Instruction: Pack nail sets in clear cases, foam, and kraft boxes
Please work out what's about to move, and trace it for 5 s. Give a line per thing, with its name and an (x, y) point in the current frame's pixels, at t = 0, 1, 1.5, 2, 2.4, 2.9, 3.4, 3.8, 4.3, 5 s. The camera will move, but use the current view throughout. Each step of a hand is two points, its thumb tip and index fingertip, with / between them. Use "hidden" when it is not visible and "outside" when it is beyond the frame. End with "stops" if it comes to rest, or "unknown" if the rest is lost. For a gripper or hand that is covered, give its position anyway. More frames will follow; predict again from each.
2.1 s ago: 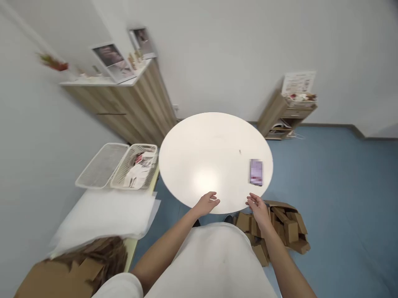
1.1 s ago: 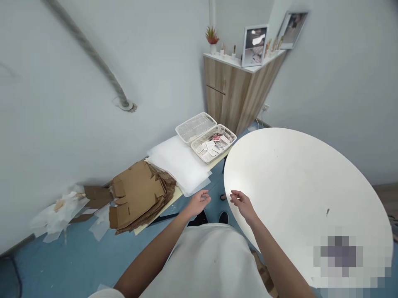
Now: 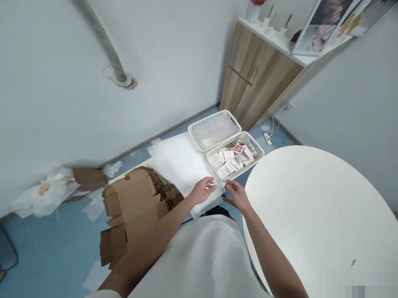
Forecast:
white card of press-on nails: hidden (217, 159) (222, 159) (228, 195) (249, 234) (303, 278) outside outside outside outside
left hand: (217, 186)/(215, 180) (213, 147)/(219, 155) (218, 151)/(219, 153) (224, 189)/(225, 185) (243, 229)/(243, 222) (292, 277)/(294, 265) outside/(331, 287) outside/(337, 293) outside outside
right hand: (227, 186)/(226, 181) (217, 163)/(216, 159) (224, 161)/(222, 159) (240, 199)/(235, 197) (262, 245)/(264, 235) outside/(321, 293) outside outside outside outside

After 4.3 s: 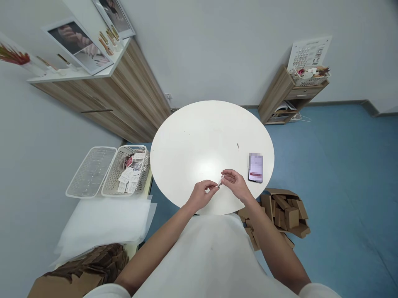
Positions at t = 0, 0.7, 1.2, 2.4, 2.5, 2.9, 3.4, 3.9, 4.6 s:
white card of press-on nails: (220, 184) (220, 186) (217, 188) (167, 181) (164, 179) (164, 176) (161, 169) stops
left hand: (218, 189)/(219, 188) (214, 185)/(215, 185) (210, 184)/(209, 181) (164, 187)/(163, 180) (162, 185)/(162, 178) (160, 190)/(162, 181) (158, 184)/(160, 174) (158, 185)/(159, 175) (156, 189)/(157, 178)
right hand: (223, 180)/(223, 172) (231, 181)/(228, 176) (228, 189)/(225, 180) (171, 186)/(171, 174) (170, 184)/(170, 173) (165, 190)/(169, 180) (162, 184)/(164, 173) (162, 185)/(164, 173) (165, 192)/(166, 179)

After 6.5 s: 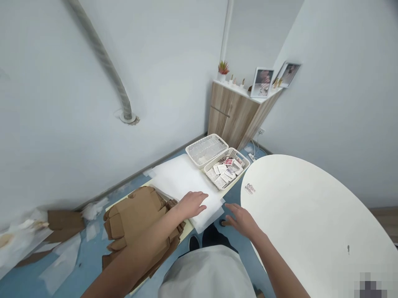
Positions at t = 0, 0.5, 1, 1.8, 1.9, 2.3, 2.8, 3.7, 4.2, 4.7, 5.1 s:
clear hinged plastic case: hidden hidden hidden hidden hidden hidden hidden hidden (203, 155) (224, 170) (262, 228)
left hand: (207, 208)/(210, 199) (199, 174)/(198, 167) (200, 169)/(197, 163) (202, 163)/(198, 163) (200, 162)/(199, 163) (199, 158)/(200, 159) (197, 155)/(198, 150) (200, 159)/(199, 159) (199, 157)/(200, 158) (220, 174)/(221, 172) (264, 217)/(263, 211)
right hand: (229, 216)/(224, 206) (206, 169)/(204, 166) (199, 165)/(198, 166) (203, 163)/(200, 162) (203, 162)/(200, 161) (204, 159)/(205, 163) (204, 163)/(199, 167) (205, 156)/(204, 158) (207, 155)/(202, 153) (232, 174)/(232, 166) (273, 227)/(267, 215)

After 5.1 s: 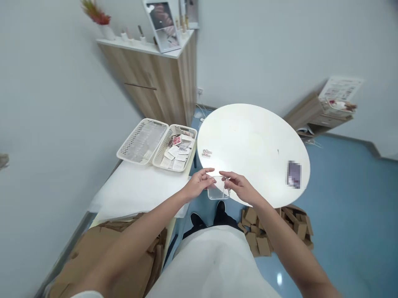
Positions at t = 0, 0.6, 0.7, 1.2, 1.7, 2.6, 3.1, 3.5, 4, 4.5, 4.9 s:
clear hinged plastic case: (218, 188) (271, 183) (274, 182) (274, 182) (270, 183) (264, 178) (261, 176) (254, 180) (252, 178) (253, 169) (253, 168)
left hand: (216, 179)/(216, 172) (271, 182)/(264, 182) (273, 182)/(265, 181) (275, 194)/(272, 172) (268, 195)/(266, 174) (262, 191)/(258, 183) (258, 186)/(251, 177) (248, 187)/(246, 182) (247, 188)/(244, 181) (250, 181)/(249, 177) (248, 182)/(246, 173)
right hand: (225, 182)/(219, 173) (275, 200)/(279, 176) (278, 197)/(281, 176) (281, 195)/(282, 179) (275, 195)/(277, 181) (276, 176)/(269, 182) (274, 186)/(269, 181) (260, 192)/(258, 186) (256, 192)/(256, 186) (259, 183)/(258, 176) (259, 183)/(256, 176)

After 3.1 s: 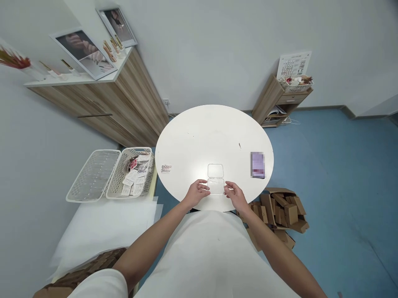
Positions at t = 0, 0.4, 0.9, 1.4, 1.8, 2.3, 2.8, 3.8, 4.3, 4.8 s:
white card of press-on nails: (166, 168) (166, 168) (166, 168) (166, 168) (166, 168) (166, 168) (166, 168) (168, 169) (200, 177) (216, 177)
clear hinged plastic case: (216, 180) (216, 183) (216, 181) (215, 172) stops
left hand: (210, 193)/(207, 184) (211, 193)/(209, 187) (211, 194)/(209, 186) (213, 186)/(213, 181) (211, 186)/(210, 177) (209, 189)/(205, 179) (162, 176)/(161, 170) (166, 175)/(165, 165) (196, 184)/(197, 171) (212, 184)/(213, 172)
right hand: (226, 188)/(225, 183) (220, 196)/(221, 188) (220, 196)/(222, 188) (220, 185)/(221, 177) (220, 186)/(218, 178) (222, 187)/(223, 179) (183, 183)/(181, 177) (172, 177)/(173, 164) (205, 184)/(205, 170) (220, 184)/(220, 172)

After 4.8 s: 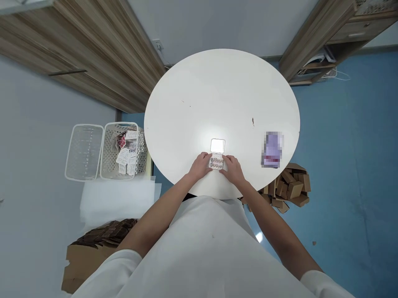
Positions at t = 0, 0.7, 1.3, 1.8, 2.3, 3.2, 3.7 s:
white card of press-on nails: (216, 162) (216, 161) (213, 164) (204, 188) (191, 207) (193, 207) (212, 200)
clear hinged plastic case: (217, 153) (216, 152) (214, 157) (205, 179) (195, 196) (194, 205) (212, 198)
left hand: (211, 170)/(214, 156) (211, 169)/(213, 154) (208, 167)/(206, 161) (198, 186)/(197, 180) (183, 202)/(187, 194) (185, 201)/(188, 195) (205, 204)/(208, 189)
right hand: (221, 170)/(222, 156) (221, 170)/(221, 155) (219, 170)/(220, 158) (216, 184)/(217, 172) (204, 199)/(209, 186) (205, 214)/(209, 201) (222, 205)/(226, 192)

